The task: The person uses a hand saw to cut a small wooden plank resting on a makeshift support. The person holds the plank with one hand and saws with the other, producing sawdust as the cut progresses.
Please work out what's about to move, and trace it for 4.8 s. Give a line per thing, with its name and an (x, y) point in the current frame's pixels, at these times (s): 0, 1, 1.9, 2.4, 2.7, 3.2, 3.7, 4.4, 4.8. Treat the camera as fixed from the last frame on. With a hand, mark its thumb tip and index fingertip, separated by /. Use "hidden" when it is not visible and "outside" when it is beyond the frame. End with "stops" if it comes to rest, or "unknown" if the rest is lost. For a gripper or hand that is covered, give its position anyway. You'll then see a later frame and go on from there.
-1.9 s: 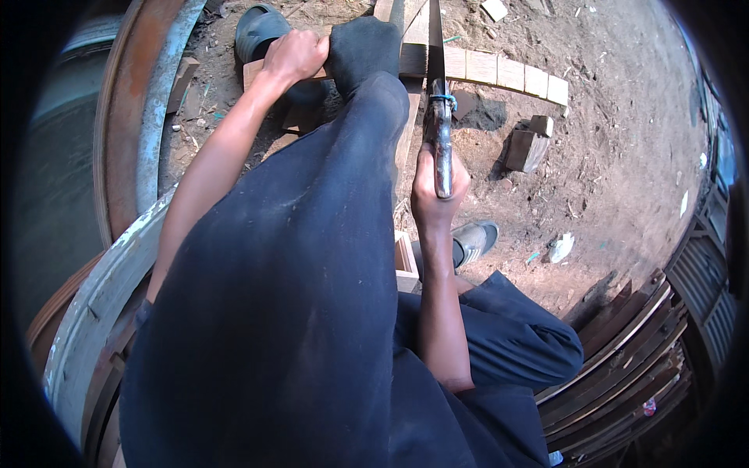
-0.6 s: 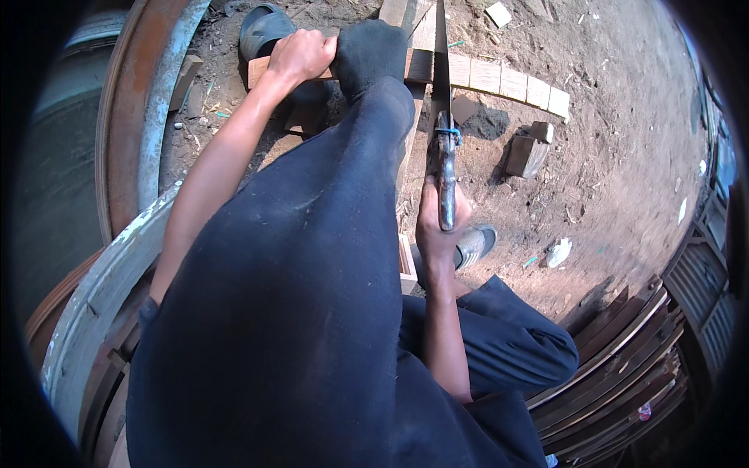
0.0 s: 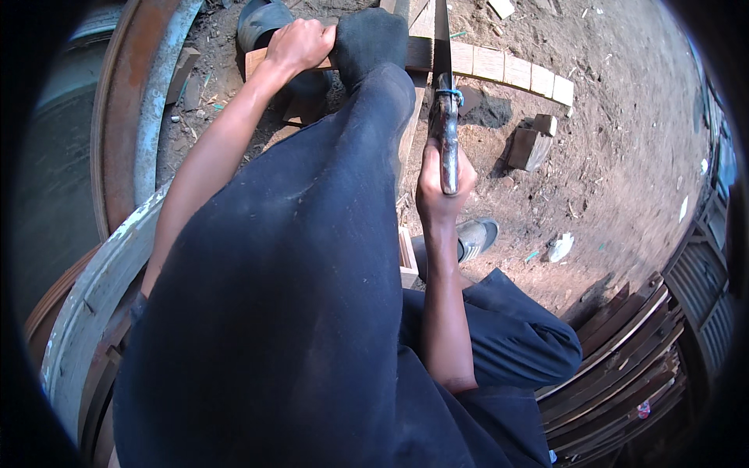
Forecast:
hand saw with blue cord on handle: (444, 74) (443, 86) (445, 135) (444, 91) (442, 127) (446, 90) (448, 75) (445, 70) (444, 68)
right hand: (432, 155)/(426, 159) (432, 161)/(427, 165) (432, 197)/(430, 202) (431, 169)/(428, 171) (431, 191)/(427, 191) (433, 171)/(430, 174) (438, 154)/(433, 165) stops

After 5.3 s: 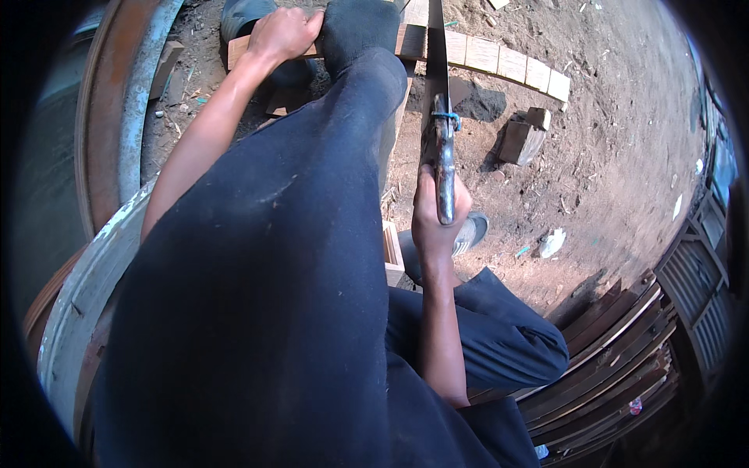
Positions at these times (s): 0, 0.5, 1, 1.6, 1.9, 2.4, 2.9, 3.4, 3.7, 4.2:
hand saw with blue cord on handle: (439, 94) (439, 106) (441, 64) (430, 138) (435, 91) (423, 143) (433, 95) (437, 55) (437, 87) (443, 60)
right hand: (425, 169)/(421, 177) (426, 172)/(422, 174) (424, 151)/(422, 159) (417, 200)/(413, 202) (420, 170)/(418, 180) (410, 198)/(409, 202) (417, 175)/(414, 179) (418, 150)/(416, 157) (419, 169)/(419, 181) (425, 151)/(422, 160)

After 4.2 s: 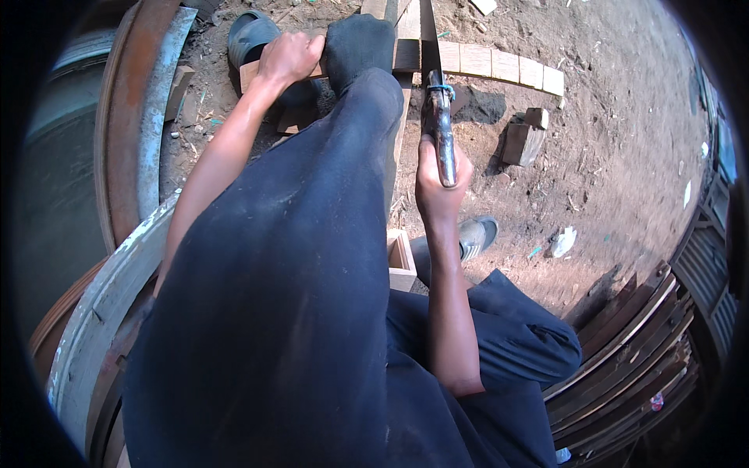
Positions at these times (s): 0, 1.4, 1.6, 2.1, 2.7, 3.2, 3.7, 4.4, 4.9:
hand saw with blue cord on handle: (433, 70) (431, 121) (433, 98) (430, 146) (436, 59) (471, 89) (461, 125) (458, 150) (444, 205)
curved wooden plank with saw cuts: (406, 55) (404, 54) (407, 53) (405, 56) (409, 50) (406, 81) (414, 65) (422, 77) (413, 88)
left hand: (321, 36)/(306, 51) (321, 34)/(307, 48) (320, 33)/(306, 47) (321, 34)/(308, 47) (324, 33)/(314, 45) (307, 72)/(309, 69) (328, 41)/(314, 50) (330, 50)/(325, 45) (333, 61)/(323, 58)
right hand: (425, 157)/(423, 166) (425, 191)/(423, 193) (426, 172)/(423, 174) (418, 205)/(416, 205) (427, 138)/(423, 144) (459, 161)/(455, 170) (437, 202)/(439, 210) (424, 207)/(425, 225) (433, 275)/(428, 282)

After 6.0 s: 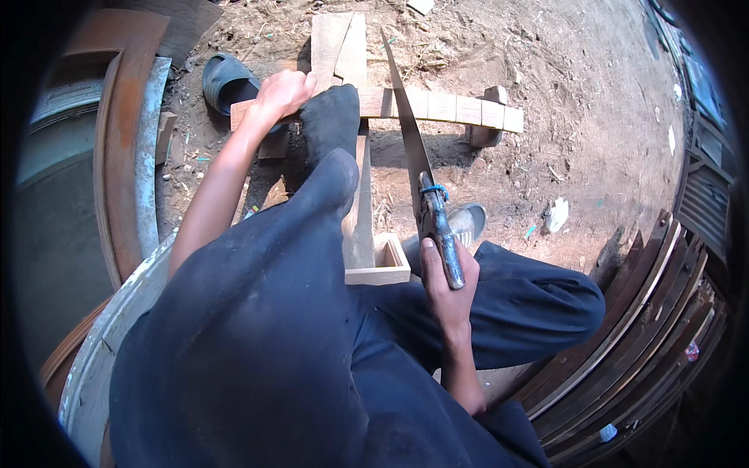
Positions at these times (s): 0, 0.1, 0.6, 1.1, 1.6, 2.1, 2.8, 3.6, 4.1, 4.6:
hand saw with blue cord on handle: (421, 172) (417, 159) (428, 171) (422, 172) (421, 174) (433, 210) (431, 192) (416, 156) (423, 126) (427, 144)
curved wooden plank with saw cuts: (376, 102) (374, 105) (379, 104) (382, 105) (373, 98) (379, 108) (379, 108) (384, 105) (409, 104) (417, 105)
left hand: (314, 76)/(298, 87) (309, 85)/(304, 83) (313, 92)/(300, 107) (319, 86)/(301, 104) (327, 82)/(304, 96) (335, 82)/(320, 90) (338, 100)/(333, 97) (356, 128)/(360, 101) (384, 152)/(393, 98) (372, 146)/(395, 83)
right hand: (427, 243)/(427, 256) (425, 231)/(426, 244) (435, 251)/(441, 267) (430, 245)/(436, 261) (427, 249)/(430, 264) (441, 286)/(443, 302) (440, 266)/(442, 284) (419, 226)/(419, 241) (423, 194)/(421, 214) (425, 210)/(423, 228)

